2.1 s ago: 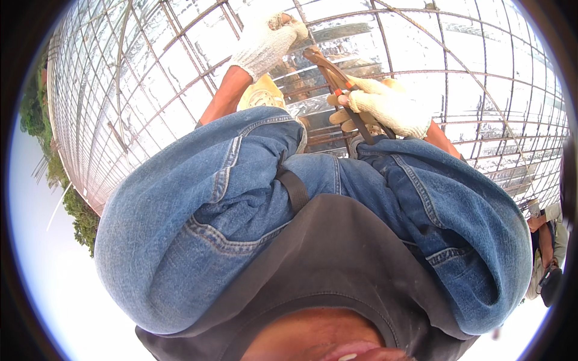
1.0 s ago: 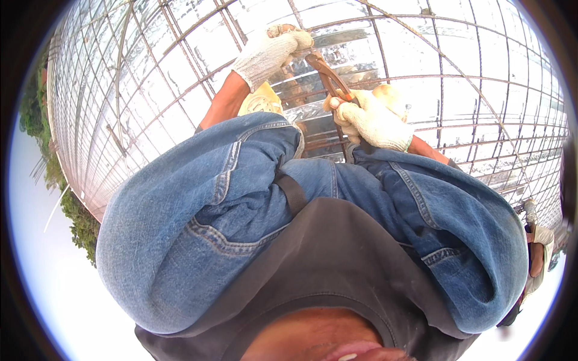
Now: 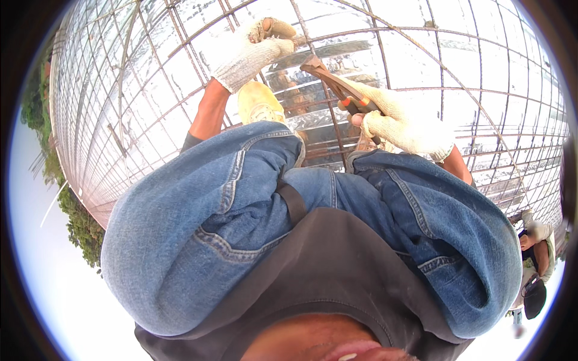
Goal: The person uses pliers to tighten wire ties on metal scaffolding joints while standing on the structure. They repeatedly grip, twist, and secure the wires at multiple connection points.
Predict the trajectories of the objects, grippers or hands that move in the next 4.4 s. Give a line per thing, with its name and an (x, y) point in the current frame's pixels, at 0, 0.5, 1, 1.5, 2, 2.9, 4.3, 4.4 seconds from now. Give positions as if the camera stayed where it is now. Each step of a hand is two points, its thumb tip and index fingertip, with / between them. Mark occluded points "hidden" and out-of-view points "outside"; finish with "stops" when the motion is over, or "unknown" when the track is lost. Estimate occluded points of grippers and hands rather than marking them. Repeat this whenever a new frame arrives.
pliers with orange-banded black handles: (350, 97) (377, 68) (370, 80) (370, 79) (372, 88) (372, 76) (376, 64) (377, 46)
left hand: (293, 48)/(294, 36) (305, 63)/(309, 49) (306, 65)/(311, 59) (311, 64)/(318, 55) (318, 62)/(323, 52) (319, 56)/(322, 44) (316, 51)/(314, 42) (321, 50)/(319, 39)
right hand: (358, 117)/(343, 88) (388, 87)/(359, 50) (384, 94)/(352, 63) (381, 87)/(351, 59) (378, 97)/(373, 86) (375, 89)/(371, 82) (376, 76)/(372, 67) (377, 61)/(376, 55)

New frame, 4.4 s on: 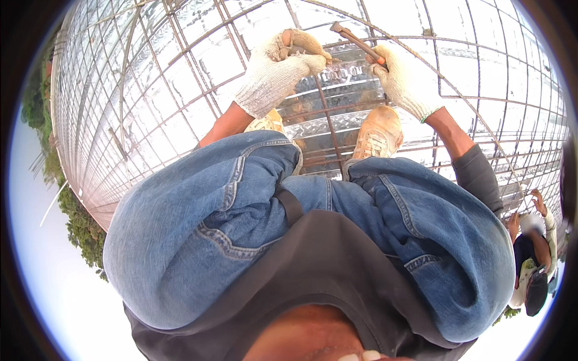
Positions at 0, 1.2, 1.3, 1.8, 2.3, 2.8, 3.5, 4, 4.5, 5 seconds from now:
pliers with orange-banded black handles: (373, 55) (355, 59) (356, 58) (346, 63) (311, 103) (242, 80) (200, 65) stops
left hand: (317, 61)/(315, 49) (98, 55)/(92, 56) (74, 65)/(68, 69) (232, 48)/(227, 37) (309, 85)/(319, 76) (214, 46)/(217, 48) (197, 40)/(188, 47) (297, 44)/(280, 24) (320, 89)/(316, 72) (324, 94)/(322, 76)
right hand: (373, 69)/(372, 63) (361, 76)/(353, 46) (359, 77)/(351, 46) (359, 82)/(342, 49) (326, 121)/(301, 94) (357, 97)/(352, 78) (358, 101)/(355, 93) (378, 64)/(378, 42) (380, 68)/(388, 66) (485, 21)/(497, 28)

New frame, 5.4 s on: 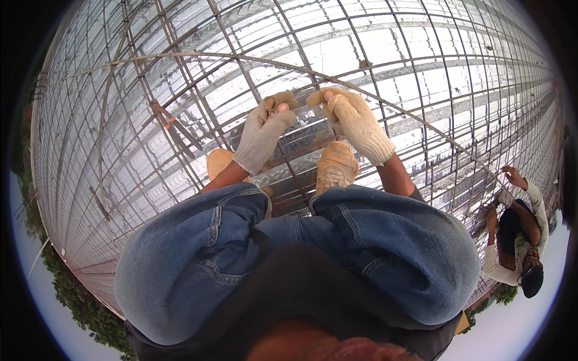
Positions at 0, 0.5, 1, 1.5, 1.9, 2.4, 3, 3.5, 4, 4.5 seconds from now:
thin metal tie wire: (303, 99) (300, 110) (303, 115) (299, 119) (301, 119) (291, 122) (291, 123) (291, 125) (285, 111) (294, 111)
left hand: (292, 113)/(290, 98) (293, 112)/(298, 107) (297, 119)/(302, 116) (292, 120)/(295, 116) (295, 122)/(298, 119) (279, 107)/(283, 105) (256, 100)/(265, 98) (262, 98)/(269, 97) (283, 107)/(286, 105) (287, 111)/(294, 113)
right hand: (325, 94)/(313, 104) (306, 108)/(310, 130) (306, 115)/(299, 133) (303, 119)/(300, 134) (305, 121)/(304, 139) (303, 133)/(301, 133) (306, 136)/(291, 149) (305, 131)/(303, 133) (289, 116)/(288, 110) (297, 110)/(296, 107)

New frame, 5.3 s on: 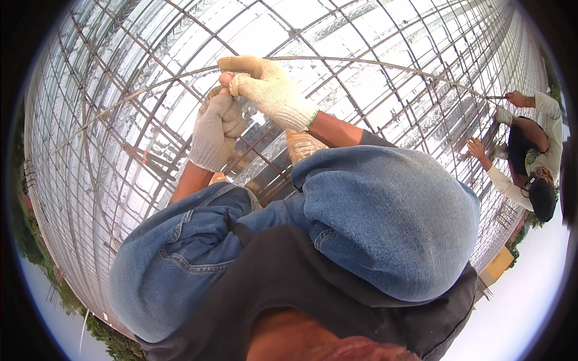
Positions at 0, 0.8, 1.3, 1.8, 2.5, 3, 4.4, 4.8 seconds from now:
thin metal tie wire: (222, 85) (270, 44) (328, 44) (340, 80) (344, 71) (346, 66) (358, 62) (352, 64)
left hand: (227, 92)/(233, 97) (274, 53)/(269, 72) (334, 43)/(321, 38) (341, 69)/(338, 72) (337, 43)/(330, 46) (348, 57)/(341, 56) (352, 64)/(354, 56) (351, 61)/(351, 60)
right hand: (227, 78)/(222, 73) (281, 38)/(264, 31) (338, 55)/(335, 42) (348, 89)/(341, 83) (363, 92)/(359, 88) (353, 73)/(347, 74) (367, 61)/(358, 64) (359, 67)/(351, 69)

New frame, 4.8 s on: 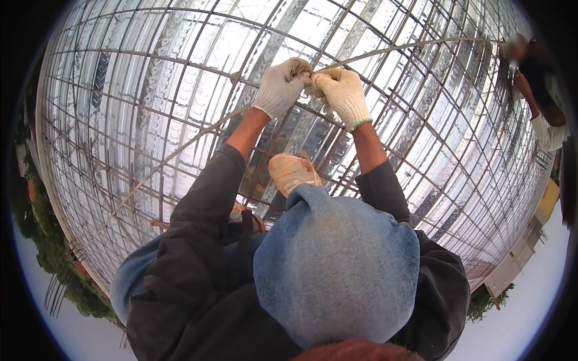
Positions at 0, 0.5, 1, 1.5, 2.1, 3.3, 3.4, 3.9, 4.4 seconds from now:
pliers with orange-banded black handles: (163, 226) hidden hidden hidden hidden (144, 143) (200, 112) (370, 116) (375, 103)
left hand: (307, 76)/(308, 72) (314, 75)/(318, 68) (306, 63)/(308, 66) (288, 27)/(290, 27) (125, 160)/(121, 150) (155, 137)/(154, 118) (210, 119)/(203, 94) (173, 111)/(157, 98) (183, 108)/(168, 101)
right hand: (317, 79)/(313, 81) (311, 97)/(316, 88) (316, 79)/(318, 81) (317, 83)/(321, 79) (313, 73)/(314, 85) (211, 145)/(214, 87) (216, 153)/(206, 102) (351, 141)/(355, 105) (372, 119)/(373, 113)

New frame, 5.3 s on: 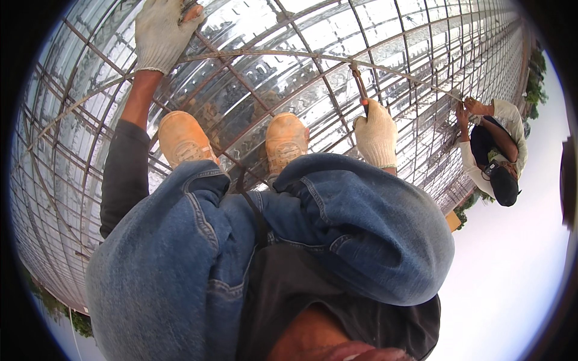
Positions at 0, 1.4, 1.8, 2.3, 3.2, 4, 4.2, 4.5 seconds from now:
pliers with orange-banded black handles: (365, 101) (375, 101) (368, 102) (364, 102) (379, 100) (365, 105) stops
right hand: (363, 118)/(367, 105) (376, 126)/(383, 117) (362, 122)/(358, 126) (367, 118)/(351, 120) (383, 124)/(395, 111) (366, 125)/(359, 127) (365, 123)/(362, 128) (373, 121)/(353, 131)

